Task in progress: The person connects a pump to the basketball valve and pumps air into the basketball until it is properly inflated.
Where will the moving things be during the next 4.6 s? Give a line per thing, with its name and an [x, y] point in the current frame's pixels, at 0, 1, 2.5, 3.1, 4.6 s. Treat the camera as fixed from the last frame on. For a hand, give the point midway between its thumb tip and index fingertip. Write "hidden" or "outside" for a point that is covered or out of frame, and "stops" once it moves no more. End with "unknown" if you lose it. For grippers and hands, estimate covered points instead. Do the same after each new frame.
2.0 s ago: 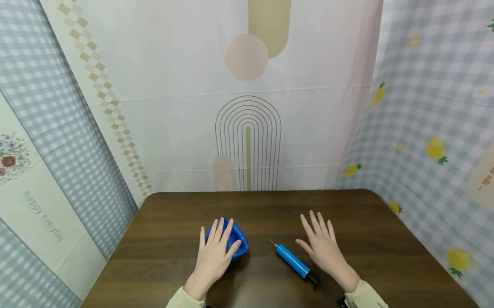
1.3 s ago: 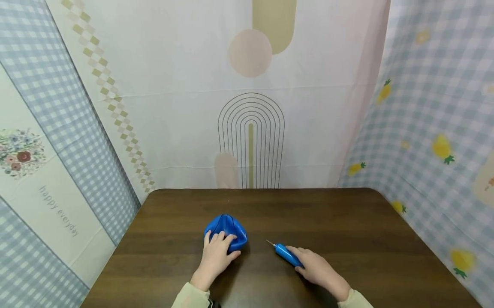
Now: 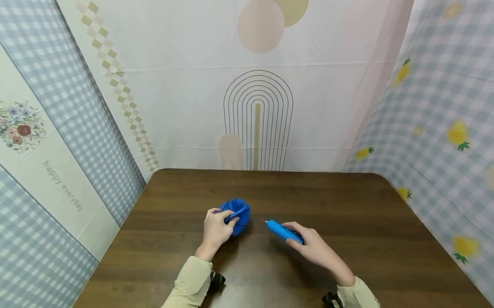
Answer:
small blue basketball: [234, 217] [244, 227] [242, 228] [244, 228] [239, 233]
blue and black hand pump: [287, 234] [292, 236] [283, 239] [276, 233] [279, 234]
left hand: [239, 216] [247, 225] [261, 230] [259, 229] [254, 231]
right hand: [284, 232] [290, 235] [279, 236] [272, 235] [278, 232]

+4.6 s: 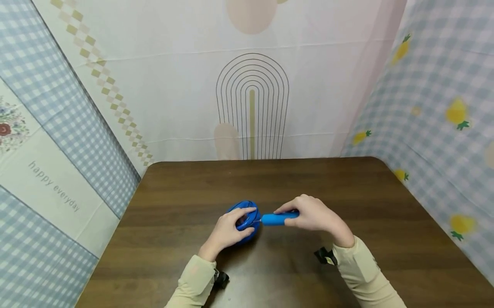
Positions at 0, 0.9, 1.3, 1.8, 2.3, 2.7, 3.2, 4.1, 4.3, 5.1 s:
blue and black hand pump: [284, 219] [286, 220] [282, 219] [281, 220] [278, 224] [274, 225] [271, 221] [267, 217] [266, 217] [274, 216]
left hand: [257, 218] [253, 220] [251, 220] [251, 219] [252, 219] [252, 221] [254, 220] [252, 218] [251, 218] [247, 217]
right hand: [282, 217] [285, 218] [281, 217] [279, 219] [274, 223] [270, 223] [269, 222] [266, 218] [266, 218] [272, 215]

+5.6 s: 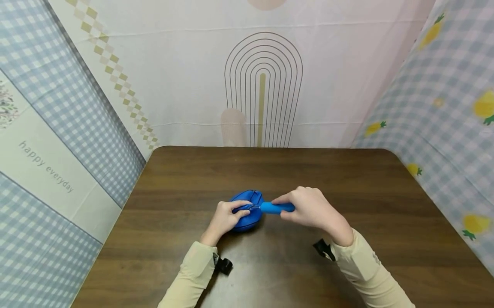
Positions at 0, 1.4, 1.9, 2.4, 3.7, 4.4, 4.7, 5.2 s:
small blue basketball: [245, 210] [247, 210] [247, 211] [247, 213] [237, 213] [237, 220] stops
blue and black hand pump: [281, 208] [270, 208] [264, 208] [263, 210] [281, 216] [285, 221] [285, 216] [281, 214]
left hand: [253, 207] [256, 208] [256, 208] [256, 210] [259, 210] [292, 222] [294, 218] [289, 215]
right hand: [278, 208] [276, 213] [271, 208] [268, 209] [283, 218] [313, 213] [333, 209] [307, 208]

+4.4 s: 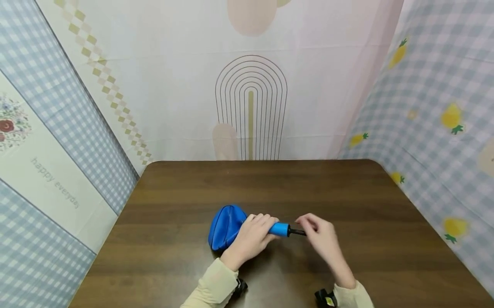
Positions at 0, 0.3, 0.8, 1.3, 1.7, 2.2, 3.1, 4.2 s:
small blue basketball: [228, 228] [228, 228] [227, 226] [225, 226] [224, 224] [226, 222] [226, 221] [217, 218]
blue and black hand pump: [274, 228] [274, 223] [270, 221] [271, 219] [269, 220] [275, 219] [274, 220] [256, 212]
left hand: [281, 229] [283, 225] [278, 222] [281, 221] [277, 220] [282, 219] [280, 222] [265, 213]
right hand: [300, 219] [319, 215] [295, 214] [299, 207] [292, 211] [297, 215] [291, 217] [305, 210]

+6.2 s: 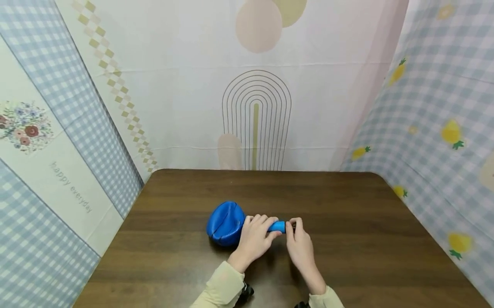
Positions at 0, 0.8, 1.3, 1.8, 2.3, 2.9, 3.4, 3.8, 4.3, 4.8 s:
small blue basketball: [226, 224] [227, 224] [219, 227] [220, 228] [222, 228] [218, 227] [216, 228] [222, 228] [214, 226] [218, 226]
blue and black hand pump: [272, 226] [273, 227] [259, 228] [262, 233] [268, 236] [261, 232] [255, 230] [267, 235] [252, 227] [259, 233]
left hand: [282, 225] [281, 227] [270, 229] [271, 233] [278, 237] [272, 233] [266, 231] [279, 236] [264, 227] [270, 233]
right hand: [289, 222] [289, 224] [306, 234] [296, 237] [294, 239] [302, 239] [292, 233] [292, 235] [302, 229] [286, 234]

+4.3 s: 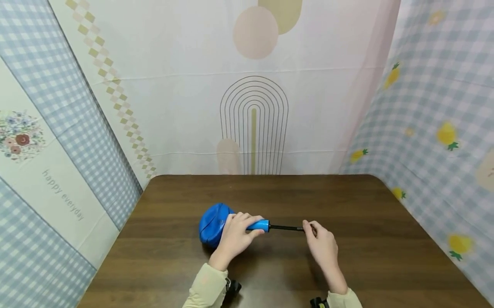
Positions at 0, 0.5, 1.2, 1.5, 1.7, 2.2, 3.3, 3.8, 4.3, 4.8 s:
blue and black hand pump: [255, 225] [263, 231] [266, 235] [257, 224] [265, 232] [256, 228] [261, 230] [258, 226] [253, 224] [264, 226]
left hand: [268, 225] [274, 230] [276, 233] [268, 224] [276, 230] [268, 227] [271, 230] [267, 224] [263, 223] [273, 224]
right hand: [304, 224] [289, 230] [287, 233] [304, 226] [290, 231] [304, 229] [285, 232] [296, 227] [294, 226] [290, 226]

